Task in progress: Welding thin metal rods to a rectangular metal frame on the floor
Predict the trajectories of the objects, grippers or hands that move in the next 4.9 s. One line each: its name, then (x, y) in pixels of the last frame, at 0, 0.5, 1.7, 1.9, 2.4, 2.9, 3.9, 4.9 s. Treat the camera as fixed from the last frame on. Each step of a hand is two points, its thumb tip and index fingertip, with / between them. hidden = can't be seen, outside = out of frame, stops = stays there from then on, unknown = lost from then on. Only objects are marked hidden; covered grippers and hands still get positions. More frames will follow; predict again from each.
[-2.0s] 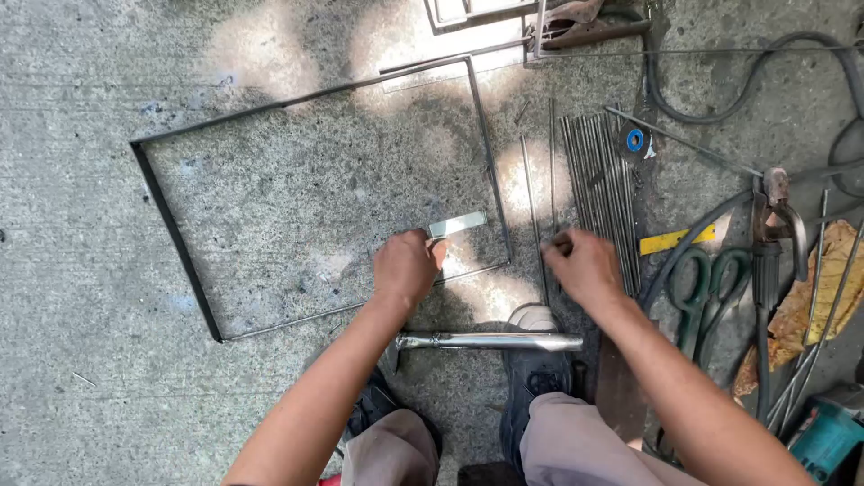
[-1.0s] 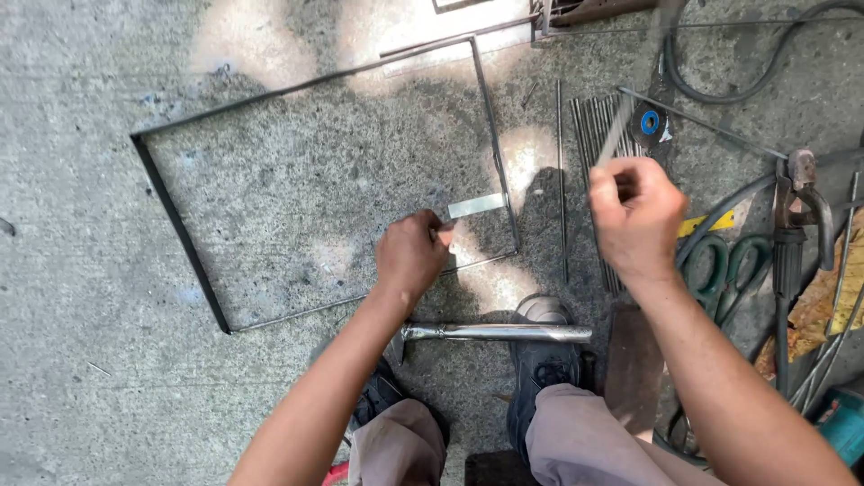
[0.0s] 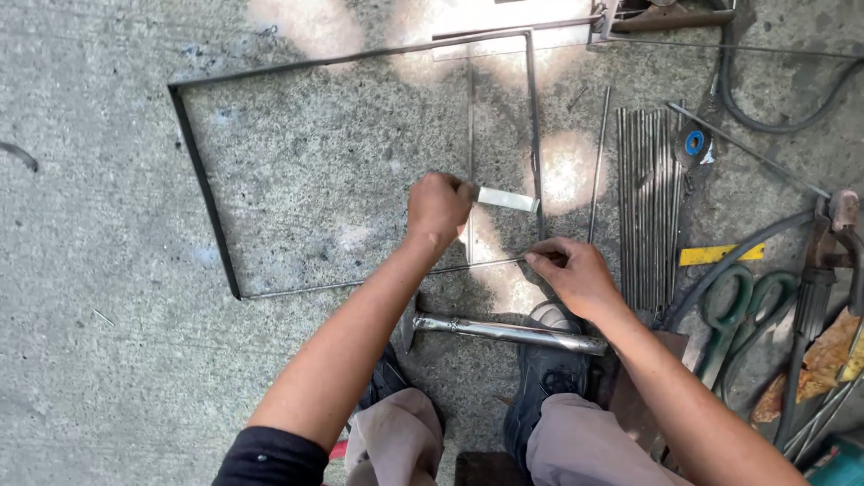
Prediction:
thin metal rod: (470, 159) (477, 160) (466, 154) (471, 161) (529, 169) (605, 227) (645, 257) (665, 240)
thin metal rod: hidden hidden hidden hidden hidden (648, 229) (653, 180) (466, 150)
bunch of thin metal rods: (648, 209) (648, 209) (648, 209) (648, 209) (677, 197) (658, 212) (661, 197) (661, 197)
left hand: (473, 193)/(471, 204) (477, 166)/(473, 166) (467, 165)/(461, 167) (456, 172)/(457, 182) (486, 188)/(485, 190) (568, 229)/(557, 226) (596, 247)/(591, 244) (469, 186)/(465, 184)
right hand: (531, 263)/(532, 253) (521, 223)/(535, 209) (530, 201)/(546, 193) (613, 202)/(646, 189) (633, 220)/(692, 206) (639, 230)/(663, 223) (640, 182)/(623, 179) (595, 214)/(609, 199)

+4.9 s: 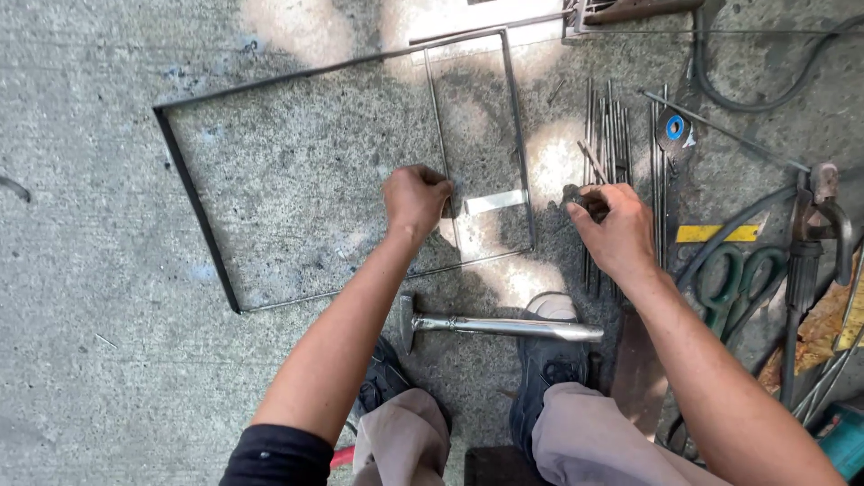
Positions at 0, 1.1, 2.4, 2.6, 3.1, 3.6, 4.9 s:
thin metal rod: (443, 155) (456, 162) (453, 160) (453, 159) (455, 160) (455, 174) (450, 153)
welding electrode holder with electrode: (815, 219) (815, 219) (815, 219) (815, 219) (815, 219) (815, 219) outside
right hand: (571, 210)/(583, 195) (526, 213)/(536, 207) (524, 216)/(533, 211) (528, 223)/(538, 211) (523, 227)/(535, 214) (569, 220)/(584, 216) (854, 341)/(859, 295)

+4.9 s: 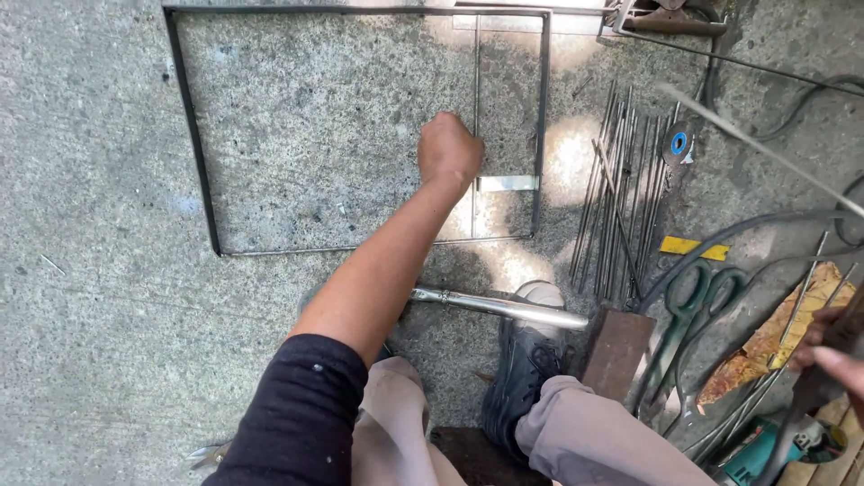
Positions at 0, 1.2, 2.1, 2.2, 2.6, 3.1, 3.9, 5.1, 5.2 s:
welding electrode holder with electrode: (834, 351) (731, 297) (709, 298) (709, 299) (711, 300) (695, 362) (679, 386) (727, 336) (726, 355)
left hand: (461, 148)/(472, 157) (433, 196)/(482, 126) (439, 202)/(480, 120) (438, 199)/(479, 122) (439, 198)/(479, 122) (445, 201)/(479, 122) (435, 177)/(479, 119) (430, 163)/(479, 120) (435, 190)/(480, 119)
right hand: (811, 355)/(819, 314) (635, 342)/(697, 320) (627, 348)/(681, 329) (627, 349)/(681, 328) (627, 351)/(682, 330) (654, 427)/(705, 390) (684, 462)/(722, 408) (718, 406)/(731, 403) (701, 445)/(723, 386)

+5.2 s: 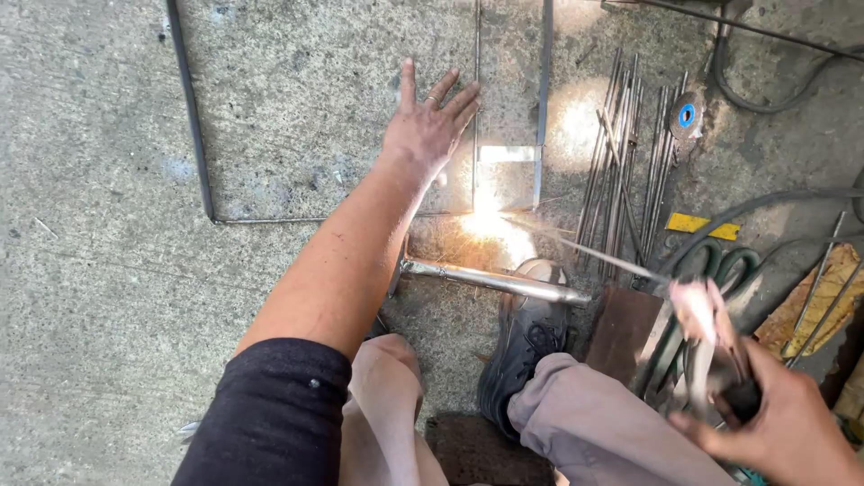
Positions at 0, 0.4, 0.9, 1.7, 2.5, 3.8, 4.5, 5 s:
welding electrode holder with electrode: (711, 337) (674, 362) (665, 361) (707, 320) (679, 370) (769, 303) (678, 173) (681, 172)
left hand: (428, 170)/(476, 98) (423, 147)/(475, 100) (425, 147)/(473, 99) (432, 173)/(475, 97) (420, 140)/(472, 95) (433, 168)/(472, 96) (426, 173)/(472, 99) (433, 161)/(473, 101)
right hand: (683, 427)/(707, 369) (665, 420)/(713, 385) (663, 424)/(702, 379) (680, 399)/(695, 374) (696, 432)/(732, 370) (701, 354)/(791, 312) (621, 236)/(703, 204) (621, 230)/(701, 204)

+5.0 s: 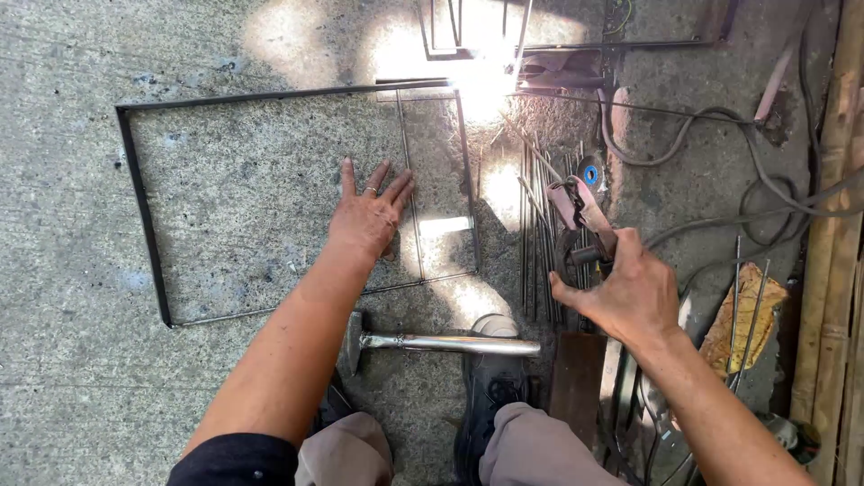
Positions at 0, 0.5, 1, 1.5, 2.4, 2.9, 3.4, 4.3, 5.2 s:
welding electrode holder with electrode: (586, 223) (590, 221) (598, 223) (617, 394) (604, 390) (609, 389) (604, 385) (603, 382) (601, 374)
left hand: (381, 237)/(410, 182) (377, 243)/(407, 187) (389, 217)/(410, 183) (378, 227)/(406, 175) (380, 212)/(411, 176) (384, 215)/(411, 175) (377, 225)/(411, 177) (381, 245)/(410, 176) (385, 221)/(409, 176)
right hand: (549, 277)/(608, 247) (555, 276)/(616, 248) (559, 278)/(618, 253) (641, 457)/(644, 391) (633, 440)/(629, 389) (635, 442)/(631, 386) (629, 440)/(629, 389) (621, 436)/(622, 384) (618, 431)/(629, 386)

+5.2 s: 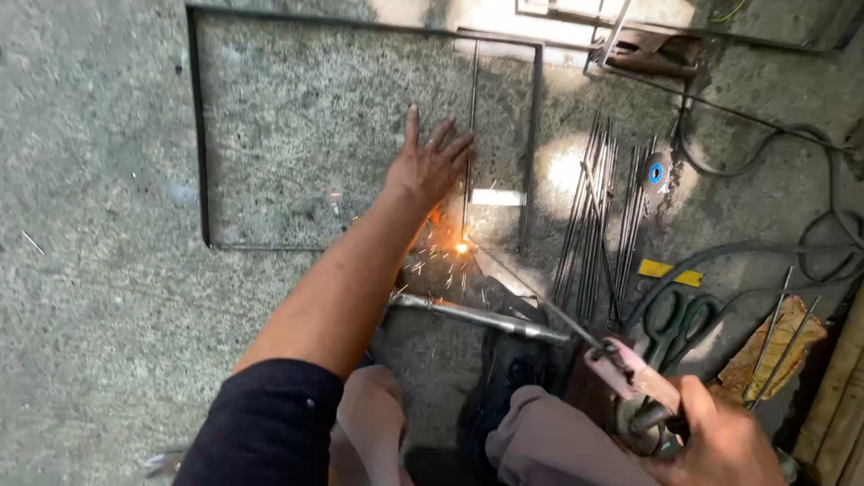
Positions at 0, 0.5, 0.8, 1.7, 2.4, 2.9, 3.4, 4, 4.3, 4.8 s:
small flat metal spacer strip: (498, 198) (498, 198) (498, 198) (499, 177) (499, 122) stops
thin metal rod: (471, 143) (483, 143) (491, 142) (492, 139) (492, 139) (492, 139) (495, 99) (488, 102) stops
welding electrode holder with electrode: (640, 385) (718, 284) (729, 279) (737, 268) (723, 266) (705, 267) (631, 262) (579, 217) (573, 211) (572, 211)
left hand: (438, 189)/(472, 146) (431, 223)/(474, 144) (453, 223)/(481, 147) (477, 170)/(469, 175) (473, 135)/(460, 105) (506, 135)/(451, 125) (534, 165)/(466, 102) (529, 170)/(461, 110) stops
right hand: (648, 444)/(670, 403) (646, 330)/(715, 323) (653, 321)/(718, 321) (653, 315)/(706, 308) (641, 316)/(695, 310) (628, 321)/(681, 307) (576, 314)/(634, 283) (538, 272)/(592, 239) (533, 268)/(589, 230) (530, 265)/(586, 226)

